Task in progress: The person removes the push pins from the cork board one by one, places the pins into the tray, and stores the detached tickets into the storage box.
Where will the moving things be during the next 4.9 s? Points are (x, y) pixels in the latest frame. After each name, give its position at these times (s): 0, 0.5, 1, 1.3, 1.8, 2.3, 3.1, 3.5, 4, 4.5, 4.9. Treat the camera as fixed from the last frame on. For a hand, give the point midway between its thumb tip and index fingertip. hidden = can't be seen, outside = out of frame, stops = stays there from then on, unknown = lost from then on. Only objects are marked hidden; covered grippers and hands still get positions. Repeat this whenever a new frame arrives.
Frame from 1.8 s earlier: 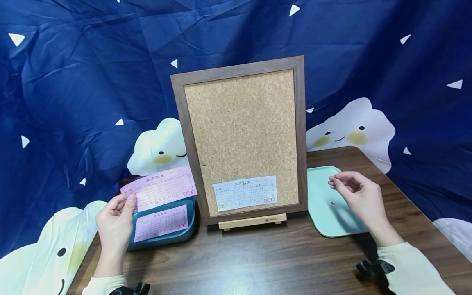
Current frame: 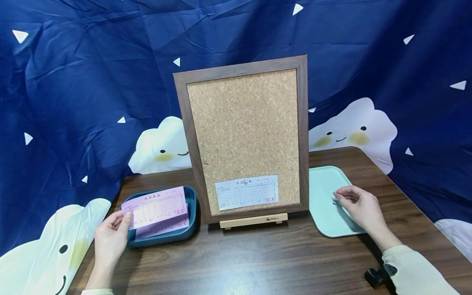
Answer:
pink paper ticket: (154, 207) (156, 211) (158, 215) (160, 218) (168, 223) stops
left hand: (136, 212) (139, 211) (143, 212) (145, 212) (141, 212) (144, 206) (160, 197) (167, 195) (174, 194) (180, 193) (184, 194)
right hand: (342, 195) (340, 197) (341, 199) (342, 200) (343, 200) (347, 193) (343, 185) (336, 182) (330, 181) (327, 179) (321, 180)

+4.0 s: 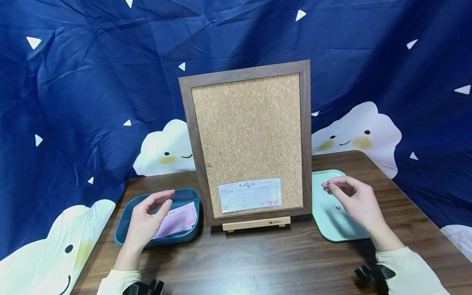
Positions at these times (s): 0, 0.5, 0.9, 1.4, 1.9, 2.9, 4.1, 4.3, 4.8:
left hand: (177, 195) (184, 194) (188, 195) (193, 195) (200, 195) (210, 195) (223, 191) (226, 191) (229, 196)
right hand: (333, 184) (330, 182) (324, 183) (320, 183) (309, 185) (296, 183) (270, 185) stops

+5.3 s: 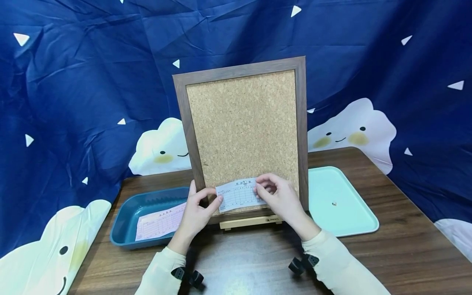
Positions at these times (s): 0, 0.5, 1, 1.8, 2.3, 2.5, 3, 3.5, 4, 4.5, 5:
right hand: (262, 185) (254, 187) (252, 186) (250, 185) (251, 185) (251, 185) (251, 186) stops

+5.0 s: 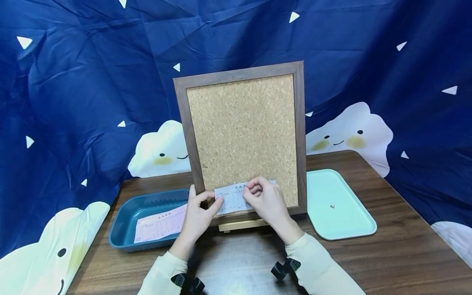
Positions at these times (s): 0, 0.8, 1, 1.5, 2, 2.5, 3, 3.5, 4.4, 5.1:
white paper ticket: (242, 197) (238, 197) (234, 197) (226, 196) (218, 195) (212, 195) (207, 196) (199, 198) (184, 203) (171, 206)
small push pin: (246, 187) (252, 187) (255, 188) (262, 187) (272, 186) (281, 185) (289, 185) (300, 186) (317, 187) (328, 190)
left hand: (228, 199) (220, 200) (217, 200) (208, 198) (202, 198) (195, 198) (189, 199) (181, 200) (164, 205) (151, 209)
right hand: (252, 190) (258, 190) (260, 191) (268, 189) (278, 187) (287, 185) (296, 185) (307, 186) (323, 187) (334, 192)

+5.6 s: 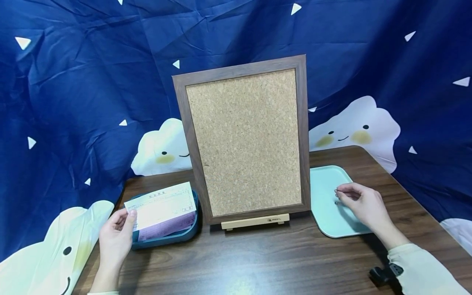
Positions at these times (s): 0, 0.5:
white paper ticket: (160, 206) (151, 212)
left hand: (140, 210) (130, 215)

